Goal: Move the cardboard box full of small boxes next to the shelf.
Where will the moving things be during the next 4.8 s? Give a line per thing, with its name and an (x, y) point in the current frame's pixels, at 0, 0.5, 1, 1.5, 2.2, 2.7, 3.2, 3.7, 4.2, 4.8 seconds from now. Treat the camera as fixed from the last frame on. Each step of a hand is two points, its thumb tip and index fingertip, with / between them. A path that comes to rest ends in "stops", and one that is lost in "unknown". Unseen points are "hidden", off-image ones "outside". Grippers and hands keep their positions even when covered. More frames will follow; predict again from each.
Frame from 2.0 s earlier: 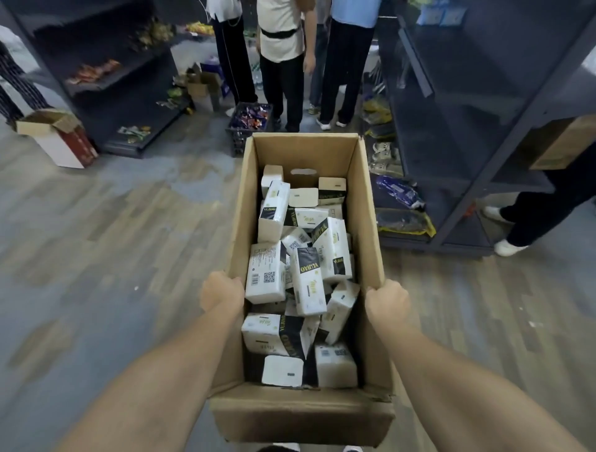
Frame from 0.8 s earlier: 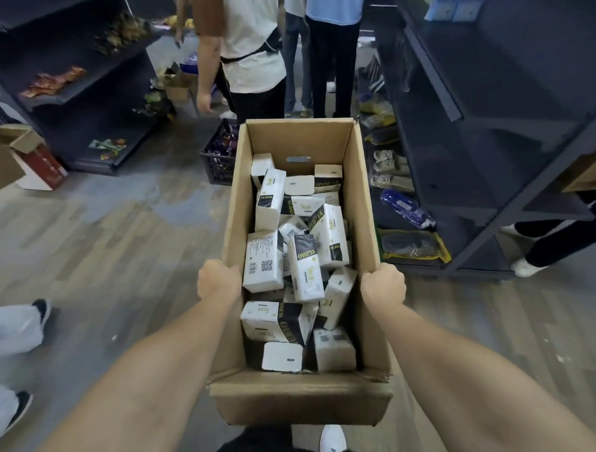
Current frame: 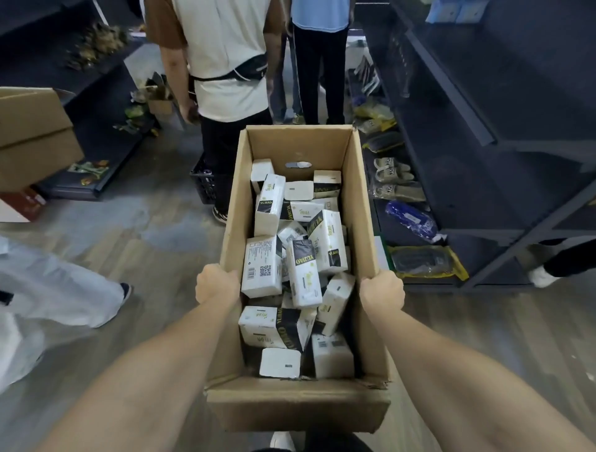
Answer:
open brown cardboard box: (298, 267) (348, 84) (272, 42) (281, 23) outside (297, 41) (308, 138) (305, 177) (303, 186) (302, 186)
left hand: (233, 275)/(228, 278) (252, 227)/(248, 229) (251, 187)/(247, 190) (256, 168)/(255, 171) (273, 153)/(271, 157) (266, 163)/(265, 167) (271, 204)/(266, 210) (274, 222)/(271, 227) stops
right hand: (370, 280)/(375, 283) (373, 229)/(376, 232) (355, 198)/(358, 202) (355, 183)/(357, 187) (361, 161)/(364, 166) (344, 172)/(348, 178) (336, 208)/(338, 213) (330, 228)/(332, 232) (327, 231)/(330, 235) (327, 231)/(331, 234)

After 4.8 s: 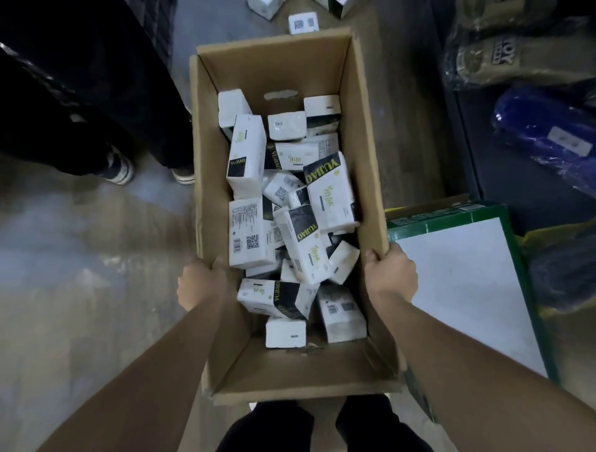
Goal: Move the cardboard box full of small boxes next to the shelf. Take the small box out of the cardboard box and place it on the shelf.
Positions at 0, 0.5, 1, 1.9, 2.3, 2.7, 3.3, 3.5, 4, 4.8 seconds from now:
left hand: (218, 259)/(203, 267) (235, 187)/(180, 150) unknown
right hand: (372, 251)/(384, 253) (343, 179)/(392, 137) unknown

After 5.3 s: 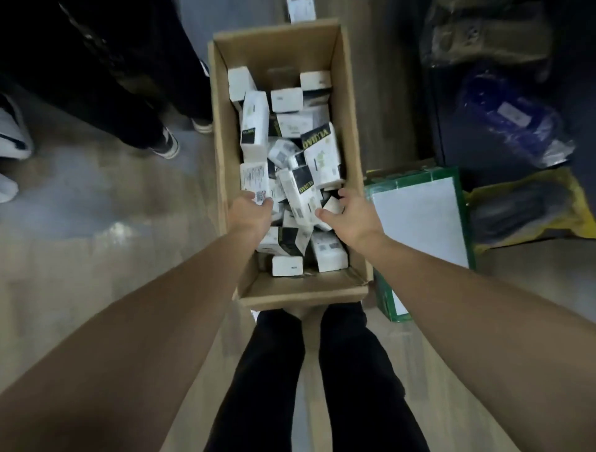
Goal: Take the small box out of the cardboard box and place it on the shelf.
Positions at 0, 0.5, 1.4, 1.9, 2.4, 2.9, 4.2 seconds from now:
small white and black tissue box: (301, 194) (299, 189) outside hidden hidden hidden hidden
left hand: (266, 197)/(254, 196) (292, 188)/(279, 189) outside unknown
right hand: (318, 208)/(339, 192) (292, 211)/(310, 199) (382, 27)/outside unknown

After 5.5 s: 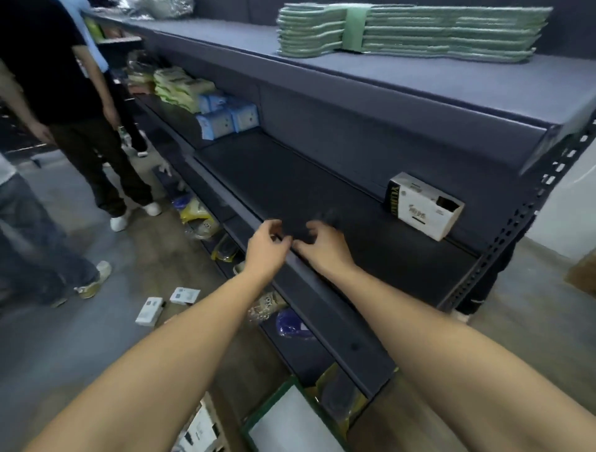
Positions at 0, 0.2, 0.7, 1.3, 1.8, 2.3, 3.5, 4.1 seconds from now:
left hand: (289, 237)/(282, 222) (211, 281)/(198, 270) outside outside outside outside (64, 305)/(81, 292) (92, 324)/(113, 318)
right hand: (294, 242)/(307, 224) (221, 285)/(236, 260) outside/(74, 446) outside outside outside (59, 312)/(86, 312) (60, 358)/(71, 377)

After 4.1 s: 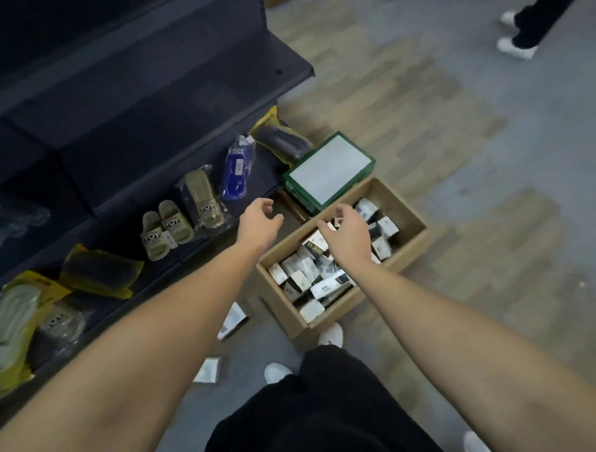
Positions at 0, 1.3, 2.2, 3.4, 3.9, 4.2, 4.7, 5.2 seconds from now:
small white and black tissue box: (319, 242) (325, 239) (325, 251) (214, 52) (108, 28) (73, 26) (10, 57) outside
left hand: (280, 214)/(271, 201) (315, 241)/(310, 236) (319, 258)/(313, 231) (156, 48)/outside outside outside outside outside
right hand: (320, 218)/(335, 205) (326, 239)/(336, 225) (331, 238)/(325, 229) (194, 39)/outside (78, 6)/outside outside outside outside

